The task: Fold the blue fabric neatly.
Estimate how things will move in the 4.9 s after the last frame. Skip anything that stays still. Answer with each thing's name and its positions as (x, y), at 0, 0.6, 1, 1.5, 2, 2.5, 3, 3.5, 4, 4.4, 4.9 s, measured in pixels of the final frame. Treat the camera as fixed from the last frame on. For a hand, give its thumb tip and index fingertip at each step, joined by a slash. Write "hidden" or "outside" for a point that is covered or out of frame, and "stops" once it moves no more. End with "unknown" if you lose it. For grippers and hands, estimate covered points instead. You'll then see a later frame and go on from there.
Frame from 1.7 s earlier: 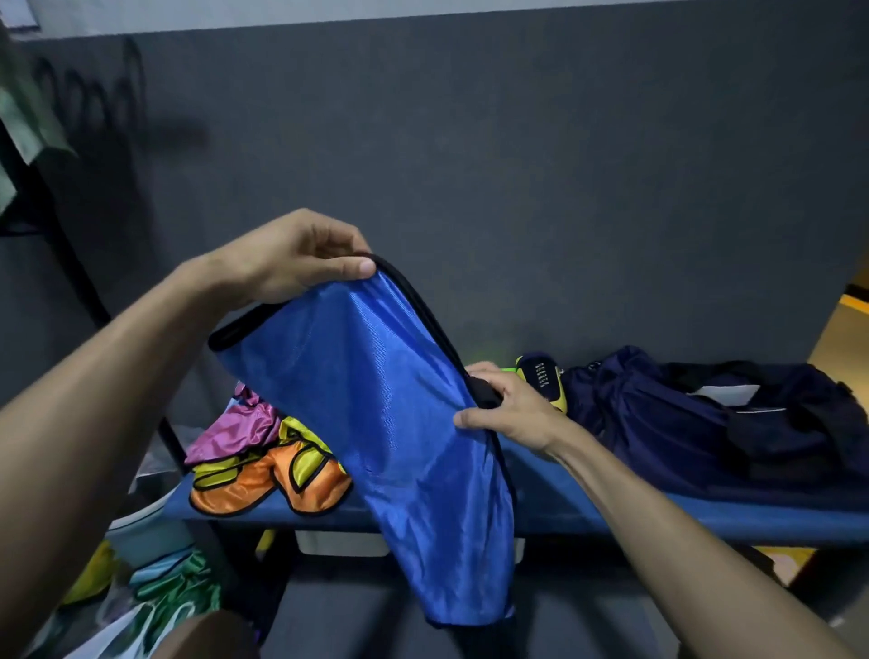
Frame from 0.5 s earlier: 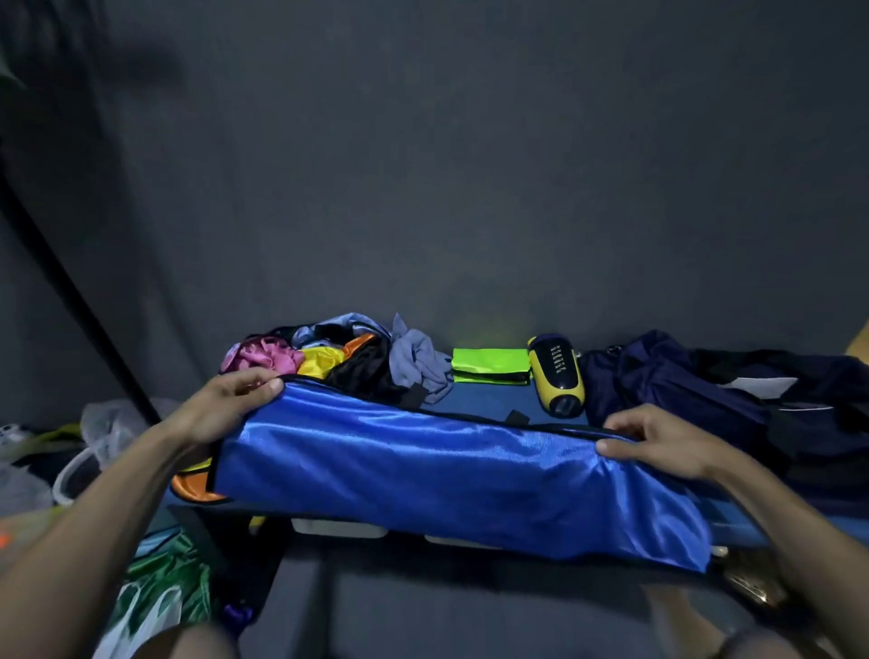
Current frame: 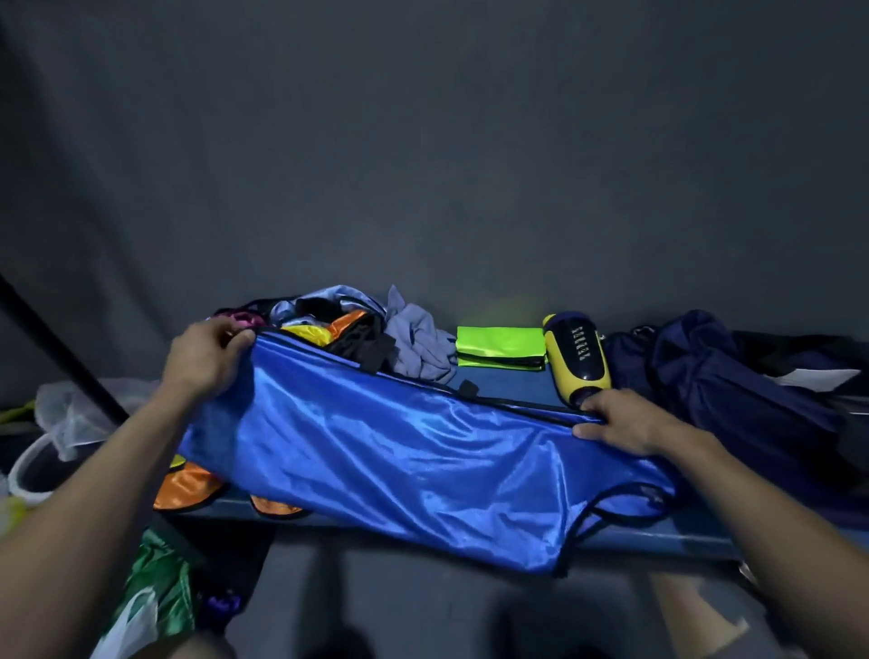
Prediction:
shiny blue bib with black trim: (414, 455) (413, 448) (394, 447) (368, 439) (378, 436) (375, 435) (375, 438) stops
left hand: (248, 333)/(245, 342) (260, 342)/(252, 333) (273, 359)/(270, 327) (578, 445)/(579, 428) (586, 412)/(581, 406) (562, 393)/(569, 378) (569, 407)/(582, 372) (580, 391)/(588, 373) (583, 396)/(590, 381) (604, 400)/(607, 365) (572, 410)/(575, 369)
right hand: (572, 433)/(598, 433) (591, 425)/(614, 420) (582, 416)/(598, 408) (577, 414)/(585, 400) (607, 407)/(576, 387) (608, 436)/(592, 394) (615, 444)/(604, 363) (605, 396)/(615, 364) (614, 389)/(611, 371) (599, 397)/(614, 357) (646, 428)/(619, 365)

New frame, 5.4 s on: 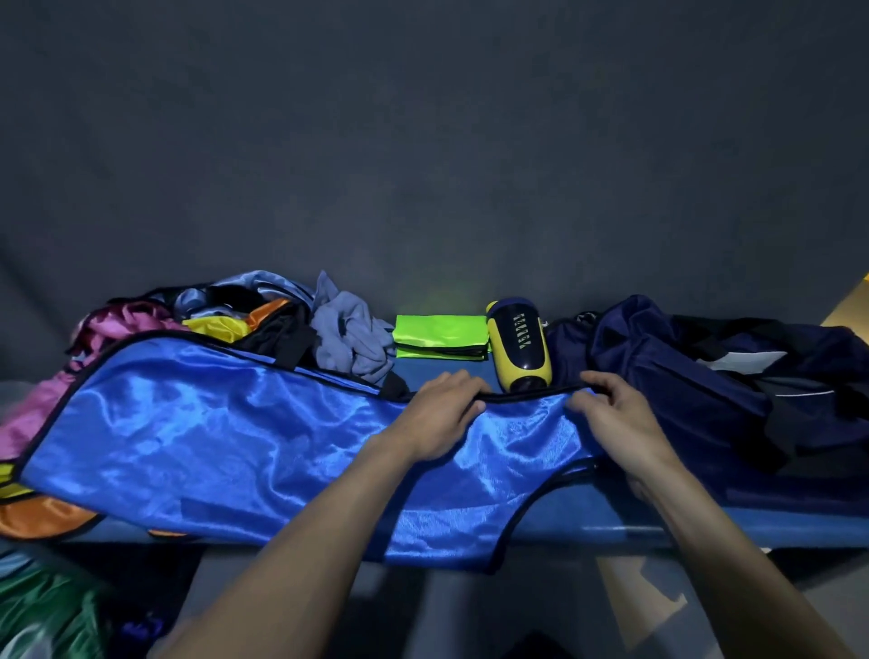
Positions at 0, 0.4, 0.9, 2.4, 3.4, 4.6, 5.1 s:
shiny blue bib with black trim: (299, 446) (342, 471) (378, 455) (418, 496) (410, 455) (409, 461) (387, 471)
left hand: (481, 400)/(484, 395) (397, 395)/(398, 384) (342, 401)/(342, 367) (434, 422)/(426, 429) (292, 386)/(302, 385) (411, 459)/(411, 430) (414, 567)/(378, 554)
right hand: (569, 402)/(577, 376) (582, 391)/(583, 371) (623, 380)/(617, 348) (425, 322)/(404, 308) (284, 374)/(309, 359) (473, 446)/(483, 431) (491, 583)/(517, 553)

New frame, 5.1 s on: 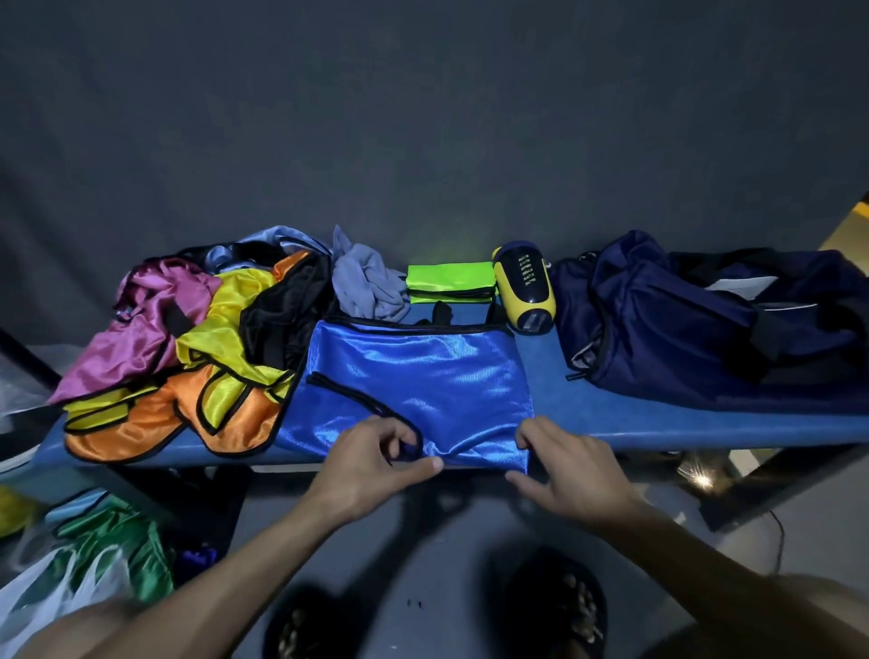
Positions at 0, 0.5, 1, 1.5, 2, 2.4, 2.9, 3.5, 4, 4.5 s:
shiny blue bib with black trim: (414, 390) (412, 391) (417, 399) (413, 399) (421, 398) (454, 403) (460, 403) (462, 394) stops
left hand: (443, 463)/(411, 457) (417, 429)/(385, 461) (405, 402)/(374, 446) (329, 353)/(296, 362) (334, 343)/(321, 340) (355, 346)/(338, 352) (438, 397)/(426, 357) (469, 298)/(474, 292) (469, 281)/(467, 275) (503, 296)/(486, 291)
right hand: (510, 477)/(531, 453) (522, 472)/(528, 458) (514, 405)/(539, 404) (502, 381)/(531, 398) (512, 378)/(537, 390) (540, 377)/(550, 359) (520, 348)/(561, 368) (510, 332)/(529, 335) (518, 314)/(532, 313) (506, 312)/(518, 306)

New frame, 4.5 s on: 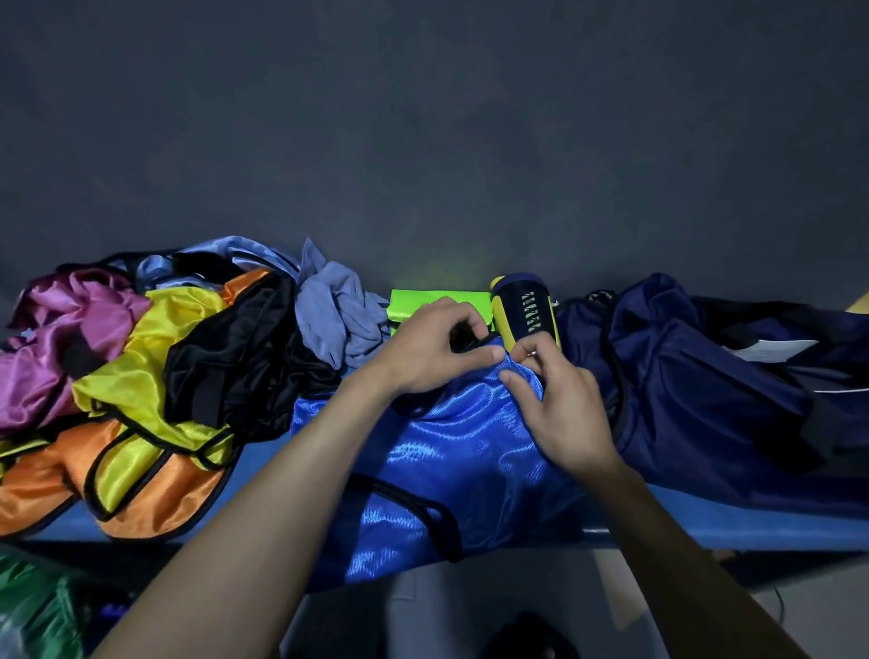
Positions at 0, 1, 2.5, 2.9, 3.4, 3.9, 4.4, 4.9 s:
shiny blue bib with black trim: (441, 465) (451, 429) (391, 465) (389, 453) (394, 471) (403, 465) (422, 481) (426, 479)
left hand: (502, 351)/(481, 339) (497, 290)/(493, 278) (320, 396)/(303, 392) (329, 368)/(318, 367) (379, 423)/(378, 404) (416, 488)/(421, 419) (412, 483)/(435, 440) (409, 475)/(434, 447)
right hand: (504, 371)/(520, 366) (546, 449)/(554, 451) (446, 559)/(447, 548) (443, 536)/(450, 532) (407, 508)/(405, 464) (417, 453)/(433, 431) (435, 420)/(433, 413) (422, 359)/(430, 383)

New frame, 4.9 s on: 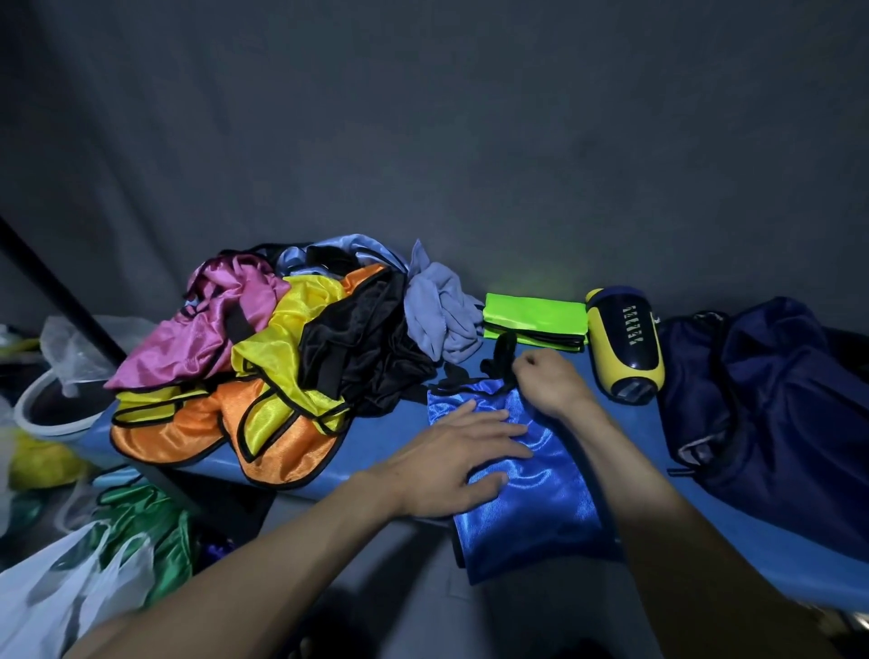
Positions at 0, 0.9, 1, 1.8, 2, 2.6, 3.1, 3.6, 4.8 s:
shiny blue bib with black trim: (516, 476) (515, 470) (516, 471) (516, 478) (515, 475) (514, 442) (515, 431) (521, 440) (514, 418)
left hand: (503, 468)/(528, 445) (476, 379)/(440, 389) (481, 384)/(451, 390) (475, 405)/(470, 384) (474, 410)/(460, 374) (476, 384)/(466, 362) (473, 388)/(493, 372) (477, 447)/(491, 410) (465, 415)/(447, 423)
right hand: (518, 361)/(525, 384) (491, 361)/(501, 360) (497, 365)/(505, 355) (511, 413)/(521, 410) (512, 418)/(507, 363) (517, 392)/(524, 374) (563, 402)/(563, 386) (557, 450)/(567, 422) (551, 411)/(573, 409)

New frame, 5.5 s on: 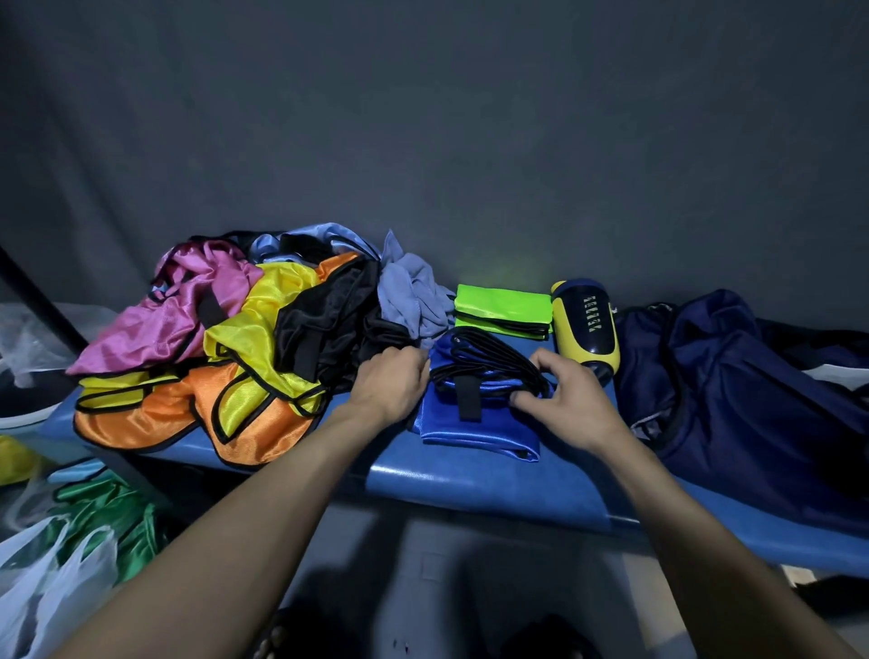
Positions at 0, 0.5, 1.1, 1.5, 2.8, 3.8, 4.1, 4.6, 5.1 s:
shiny blue bib with black trim: (479, 397) (480, 398) (483, 393) (477, 392) (474, 397) (472, 409) (475, 409) (478, 371) (476, 356)
left hand: (425, 361)/(418, 379) (429, 391)/(403, 411) (434, 406)/(417, 416) (425, 394)/(415, 396) (451, 400)/(447, 391) (437, 415)/(425, 348) (444, 428)/(437, 350) (443, 374)/(450, 354) (441, 359)/(442, 369)
right hand: (514, 396)/(536, 393) (511, 399)/(527, 392) (513, 392)/(538, 388) (510, 389)/(535, 387) (517, 418)/(509, 395) (481, 438)/(516, 383) (482, 451)/(508, 403) (500, 377)/(493, 383) (475, 385)/(475, 376)

